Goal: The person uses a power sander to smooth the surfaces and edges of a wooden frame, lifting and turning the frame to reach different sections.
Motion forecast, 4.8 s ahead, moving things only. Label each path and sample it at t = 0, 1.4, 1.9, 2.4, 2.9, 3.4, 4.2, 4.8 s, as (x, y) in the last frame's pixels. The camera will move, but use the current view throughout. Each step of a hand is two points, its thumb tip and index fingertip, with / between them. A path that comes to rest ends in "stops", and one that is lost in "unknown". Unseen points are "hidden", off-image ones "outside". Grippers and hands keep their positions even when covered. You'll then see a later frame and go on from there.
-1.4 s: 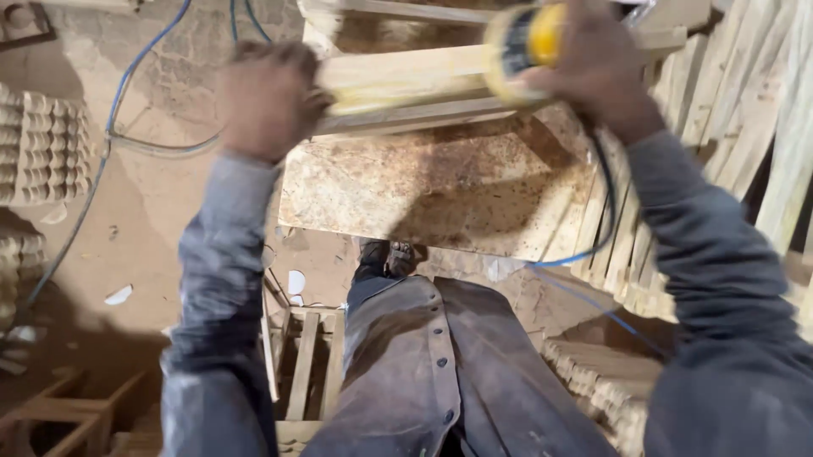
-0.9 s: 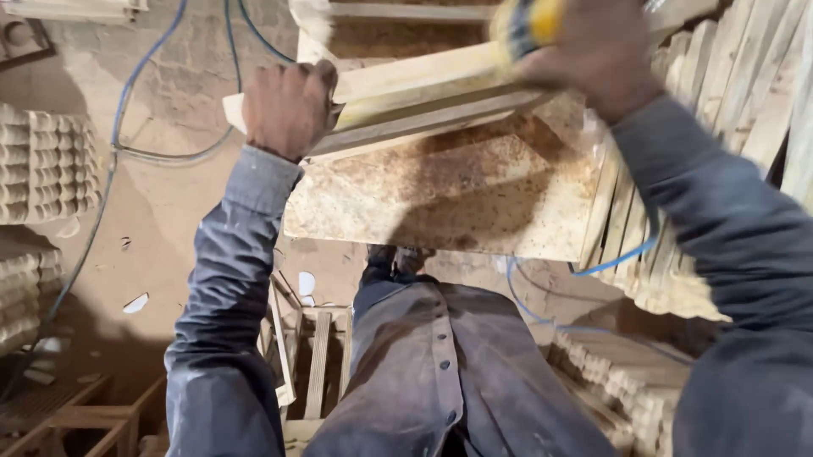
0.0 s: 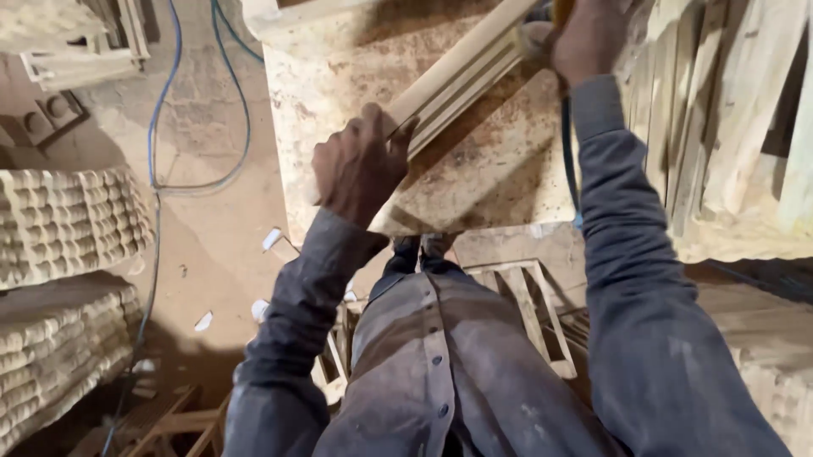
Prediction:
slatted wooden frame: (445, 89) (455, 83) (416, 64) (423, 28) (427, 30) (492, 37) (419, 106) (425, 79)
yellow and black power sander: (546, 28) (521, 56) (407, 199) (484, 71) (494, 62) (375, 172) (517, 215) (488, 107)
left hand: (409, 126)/(374, 126) (417, 123)/(388, 136) (364, 104)/(336, 123) (360, 90)/(335, 103) (362, 80)/(333, 92) (523, 28)/(504, 32) (430, 121)/(398, 130) (404, 84)/(367, 58)
right hand: (586, 15)/outside (492, 82)/(520, 55) (396, 215)/(422, 188) (445, 116)/(468, 93) (443, 100)/(460, 77) (390, 196)/(393, 172) (504, 222)/(537, 198) (489, 110)/(515, 85)

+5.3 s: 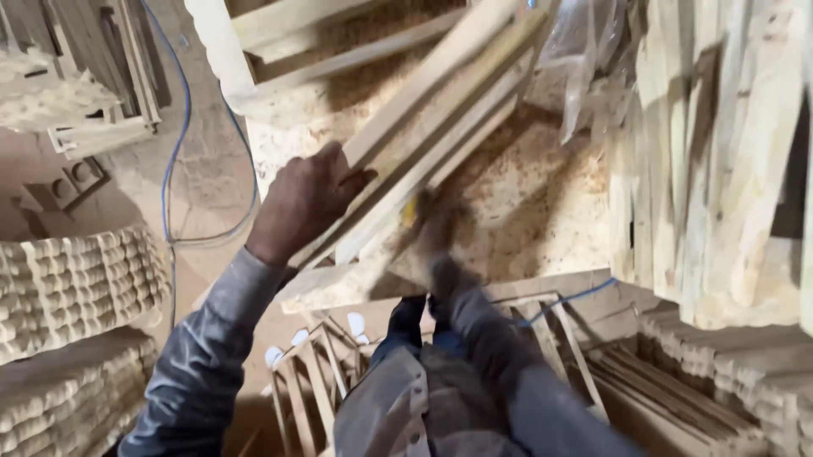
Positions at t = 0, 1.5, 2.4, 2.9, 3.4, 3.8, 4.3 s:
slatted wooden frame: (413, 146) (428, 179) (449, 231) (433, 211) (444, 193) (461, 126) (298, 217)
yellow and black power sander: (414, 209) (515, 94) (434, 265) (458, 213) (544, 66) (384, 282) (670, 333)
left hand: (373, 173)/(347, 153) (415, 201)/(392, 177) (438, 242)/(434, 188) (420, 230)/(413, 159) (425, 228)/(415, 164) (471, 65)/(434, 29) (107, 287)/(65, 241)
right hand: (419, 202)/(437, 175) (513, 96)/(535, 52) (462, 219)/(482, 184) (443, 202)/(468, 171) (540, 72)/(582, 14) (395, 295)/(397, 257) (608, 365)/(775, 302)

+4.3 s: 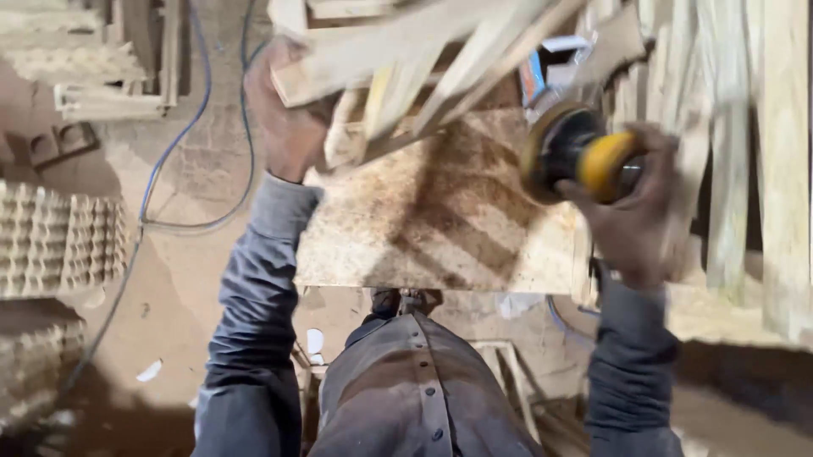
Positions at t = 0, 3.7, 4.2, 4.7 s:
slatted wooden frame: (438, 70) (475, 86) hidden hidden
yellow and black power sander: (587, 160) (701, 30) (649, 103) (567, 158)
left hand: (345, 76)/(324, 56) (487, 65)/(433, 19) unknown
right hand: (558, 188)/(625, 135) (649, 64)/(701, 11) (620, 114)/(684, 58) (546, 176)/(600, 126)

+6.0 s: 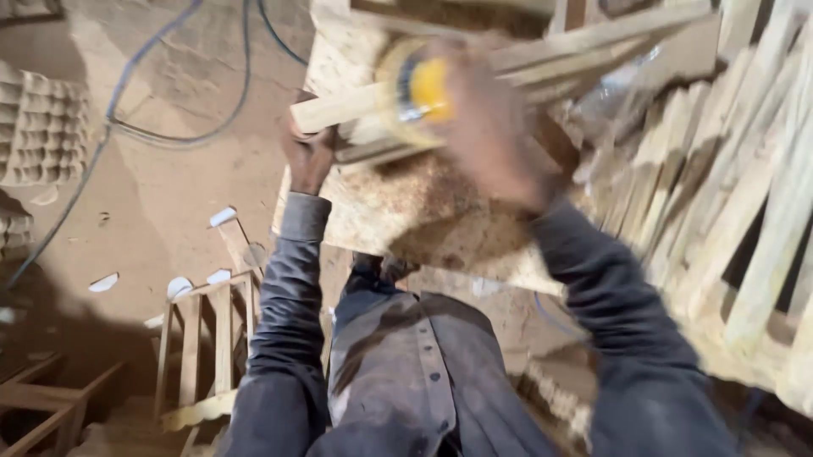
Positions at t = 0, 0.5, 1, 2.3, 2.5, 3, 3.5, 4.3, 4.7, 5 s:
slatted wooden frame: (502, 86) (527, 101) (535, 101) (511, 103) (509, 100) (513, 85) (505, 88) (478, 121) (465, 130) (499, 182)
yellow and black power sander: (422, 89) (599, 52) hidden (431, 174) (430, 167) (440, 148) (426, 168) (383, 188) (476, 218) (545, 258)
left hand: (334, 117)/(322, 103) (509, 100)/(497, 90) (511, 102)/(498, 85) (531, 67)/(498, 65) (529, 84)/(492, 71) (535, 65)/(490, 61) (520, 50)/(486, 46) (521, 92)/(492, 92) (510, 68)/(493, 92) (476, 54)/(483, 77)
right hand: (442, 117)/(457, 45) (582, 82)/(658, 19) unknown

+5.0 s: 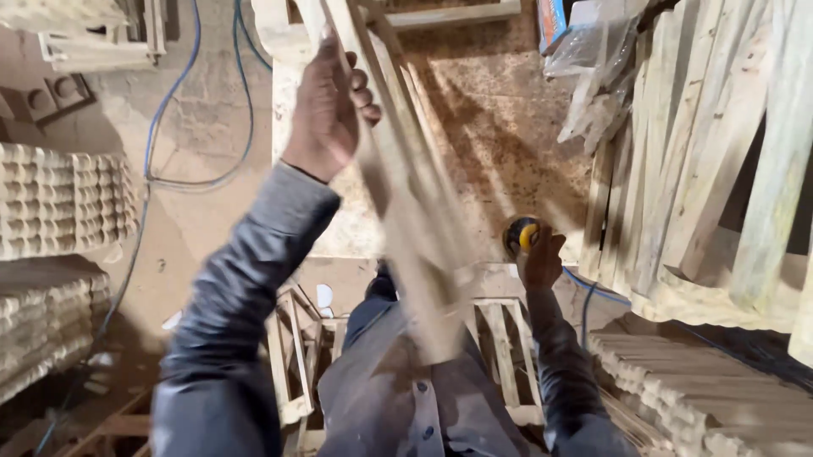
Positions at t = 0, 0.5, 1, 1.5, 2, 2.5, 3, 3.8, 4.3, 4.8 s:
slatted wooden frame: (400, 171) (447, 176) (396, 105) (396, 96) (395, 76) (397, 69) (387, 78) (397, 108) (411, 92) (414, 84)
yellow and black power sander: (523, 236) (538, 262) (520, 276) (454, 116) (419, 135) (383, 172) (420, 108) (363, 179) (422, 130) (413, 145)
left hand: (329, 45)/(349, 66) (441, 147)/(422, 130) (425, 69)/(382, 65) (390, 104)/(372, 71) (382, 74)/(368, 36) (392, 66)/(387, 34) (387, 52)/(370, 34) (402, 76)/(379, 68) (404, 107)/(396, 68) (396, 86)/(396, 60)
right hand: (515, 243)/(539, 225) (521, 270)/(556, 255) (513, 281)/(546, 265) (452, 116)/(472, 90) (419, 135)/(433, 127) (373, 182)/(393, 160) (421, 107)/(436, 73) (374, 193)/(383, 169) (410, 142)/(435, 110) (472, 72)/(486, 34)

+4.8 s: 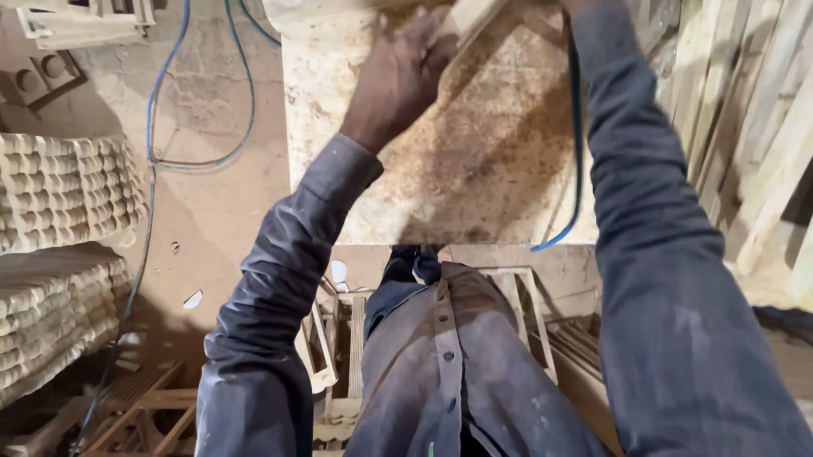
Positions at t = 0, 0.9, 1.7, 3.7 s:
slatted wooden frame: (464, 38) (492, 23) (445, 93) (419, 96)
yellow and black power sander: (450, 108) (433, 140) (808, 282) outside
left hand: (445, 41)/(442, 8) (463, 63)/(462, 5) (469, 111)/(450, 26) (440, 22)/outside
right hand: (511, 21)/outside (429, 150)/(444, 117) (738, 292)/outside (742, 25)/outside

